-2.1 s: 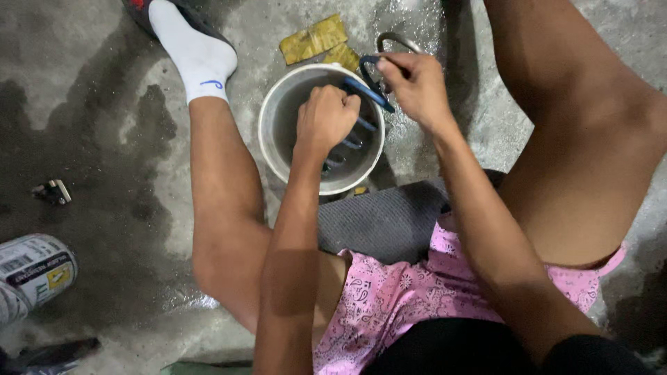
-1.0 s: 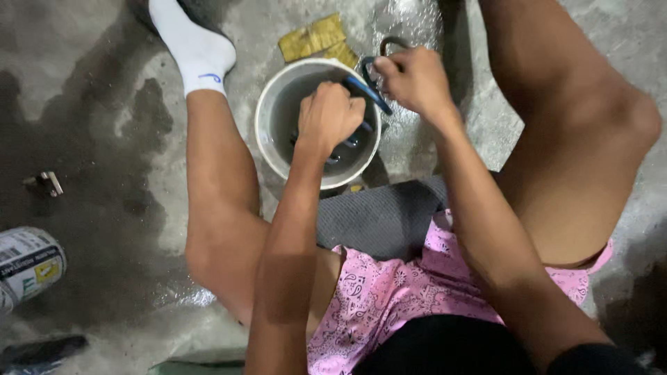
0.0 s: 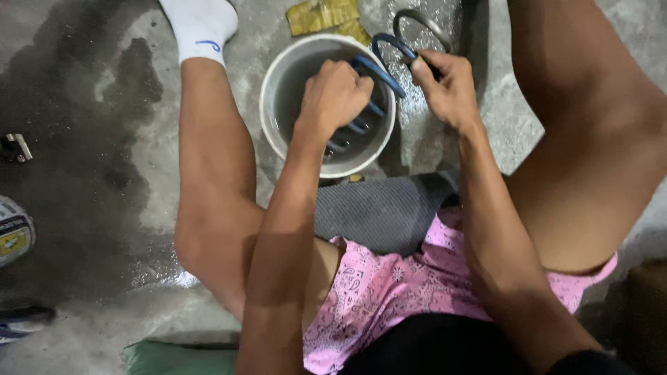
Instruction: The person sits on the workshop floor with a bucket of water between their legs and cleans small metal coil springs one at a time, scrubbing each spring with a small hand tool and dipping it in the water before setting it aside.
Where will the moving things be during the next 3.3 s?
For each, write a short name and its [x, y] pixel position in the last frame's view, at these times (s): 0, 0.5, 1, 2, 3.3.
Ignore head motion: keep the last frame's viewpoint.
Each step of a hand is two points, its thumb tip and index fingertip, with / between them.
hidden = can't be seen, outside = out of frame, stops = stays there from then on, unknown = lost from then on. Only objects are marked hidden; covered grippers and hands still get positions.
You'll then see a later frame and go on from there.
blue metal coil spring: [375, 83] [372, 85] [375, 80] [371, 89] [399, 58]
small black and yellow sandpaper piece: [425, 67] [389, 45] [422, 78] [416, 70] [430, 26]
left hand: [365, 81]/[354, 93] [363, 78]/[349, 89] [358, 68]/[347, 80] [353, 75]/[336, 85] [392, 29]/[387, 38]
right hand: [414, 63]/[409, 64] [390, 37]/[396, 50] [425, 65]/[415, 76] [420, 73]/[426, 44] [428, 30]/[425, 9]

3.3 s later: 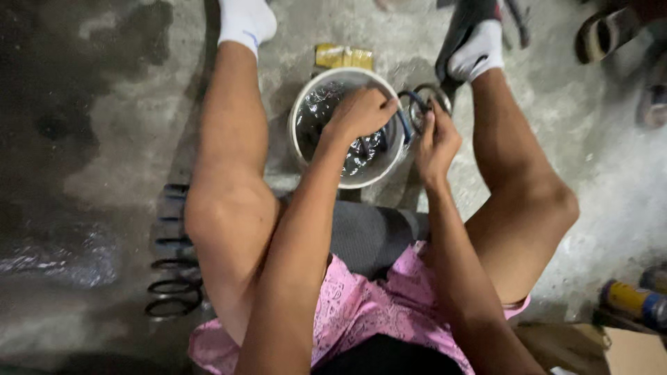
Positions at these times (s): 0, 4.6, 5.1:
right hand: [427, 108]/[428, 94] [410, 130]/[400, 133] [414, 135]/[410, 137]

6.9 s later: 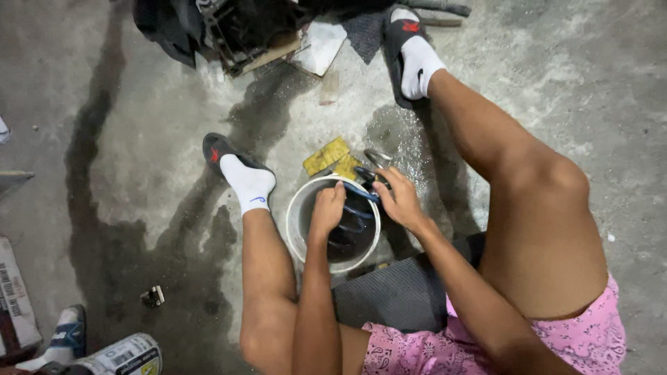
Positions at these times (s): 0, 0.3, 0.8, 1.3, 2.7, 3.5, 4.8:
small black and yellow sandpaper piece: [379, 179] [370, 172] [371, 174] [420, 161] [389, 166] [396, 156] [328, 193]
left hand: [344, 175]/[341, 197] [344, 178]/[344, 197] [340, 170]/[343, 197] [335, 165]/[346, 178] [362, 182]/[362, 154] [397, 206]/[398, 201] [325, 188]/[325, 187]
right hand: [374, 179]/[376, 169] [364, 174]/[380, 181] [367, 173]/[368, 170] [418, 147]/[408, 145] [394, 164]/[385, 154] [399, 146]/[393, 138] [367, 179]/[363, 168]

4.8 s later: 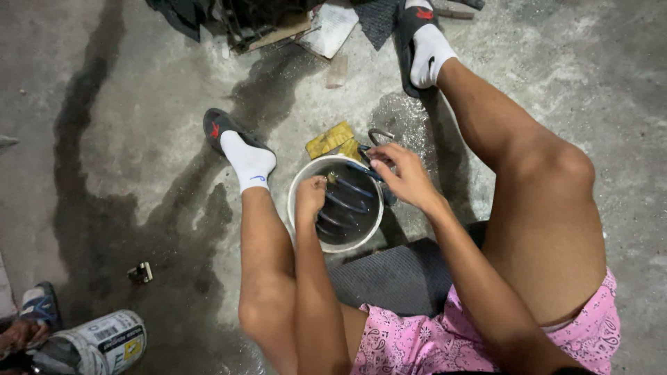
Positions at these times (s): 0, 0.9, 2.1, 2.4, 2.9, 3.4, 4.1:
small black and yellow sandpaper piece: [330, 178] [359, 163] [389, 155] [399, 173] [397, 163] [392, 153] [388, 145]
left hand: [328, 172]/[327, 172] [348, 169]/[348, 162] [370, 178]/[356, 157] [369, 178]/[340, 160] [370, 182]/[354, 193] [375, 171]/[358, 188] [382, 170]/[363, 185]
right hand: [374, 162]/[371, 152] [363, 168]/[360, 156] [377, 163]/[387, 147] [401, 173]/[394, 154] [395, 166]/[388, 148] [391, 158]/[388, 144] [386, 147]/[381, 139]

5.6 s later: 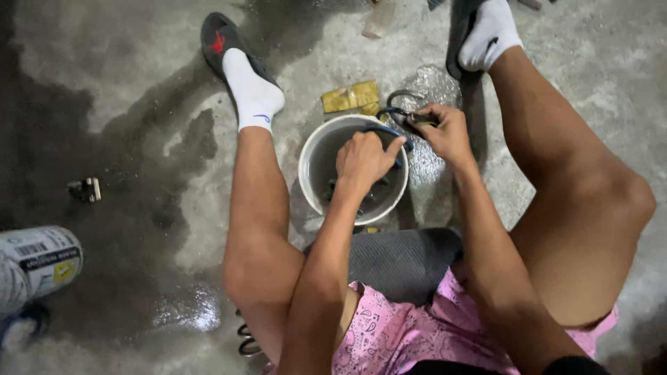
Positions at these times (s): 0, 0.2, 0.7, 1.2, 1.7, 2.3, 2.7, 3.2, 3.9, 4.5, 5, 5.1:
blue metal coil spring: [385, 141] [382, 140] [388, 144] [380, 143] [370, 145] [378, 149] stops
small black and yellow sandpaper piece: [422, 119] [405, 101] [456, 142] [454, 130] [434, 136] [401, 121] [340, 139] [326, 152] [365, 124] [452, 120] [434, 139] [433, 139]
left hand: [404, 142]/[376, 153] [404, 142]/[376, 154] [401, 140]/[372, 153] [362, 127]/[355, 134] [340, 135]/[340, 150] [384, 141]/[376, 106] [329, 138]/[332, 128] [321, 154]/[327, 152] [346, 135]/[356, 116] [388, 147]/[383, 129] [373, 205]/[370, 140] [357, 214]/[366, 143]
right hand: [408, 119]/[410, 115] [392, 105]/[405, 101] [452, 122]/[446, 121] [462, 120]/[469, 108] [441, 123]/[440, 112] [413, 132]/[414, 104] [389, 153]/[383, 133] [350, 192]/[358, 163] [399, 159]/[405, 146] [445, 123]/[450, 113] [430, 135]/[430, 130] [428, 135]/[427, 127]

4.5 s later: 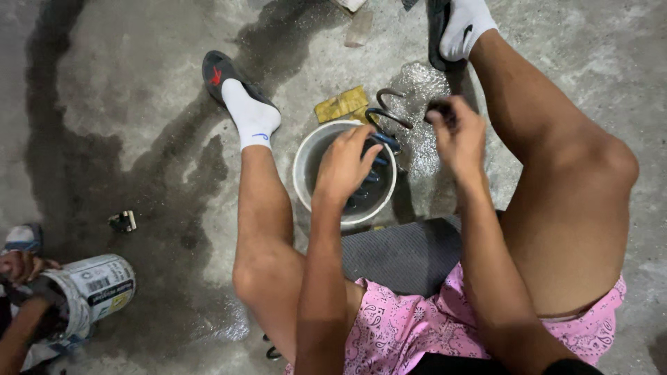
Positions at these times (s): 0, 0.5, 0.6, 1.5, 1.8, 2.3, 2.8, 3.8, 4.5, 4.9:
small black and yellow sandpaper piece: [438, 110] [428, 132] [428, 132] [428, 141] [432, 144] [437, 130] [441, 125] [427, 113] [429, 110] [433, 117]
left hand: [378, 146]/[371, 130] [375, 204]/[363, 142] [361, 215]/[358, 145] [344, 175]/[379, 139] [343, 182]/[386, 141] [358, 182]/[394, 142] [355, 184]/[390, 142] [356, 180]/[389, 138] [354, 182]/[391, 142] [355, 189]/[391, 146]
right hand: [431, 115]/[434, 105] [423, 128]/[422, 124] [422, 129]/[420, 121] [425, 134]/[419, 126] [433, 137]/[422, 133] [429, 134]/[434, 126] [433, 129]/[443, 122] [412, 110]/[421, 104] [417, 108]/[428, 118] [421, 114]/[421, 117]

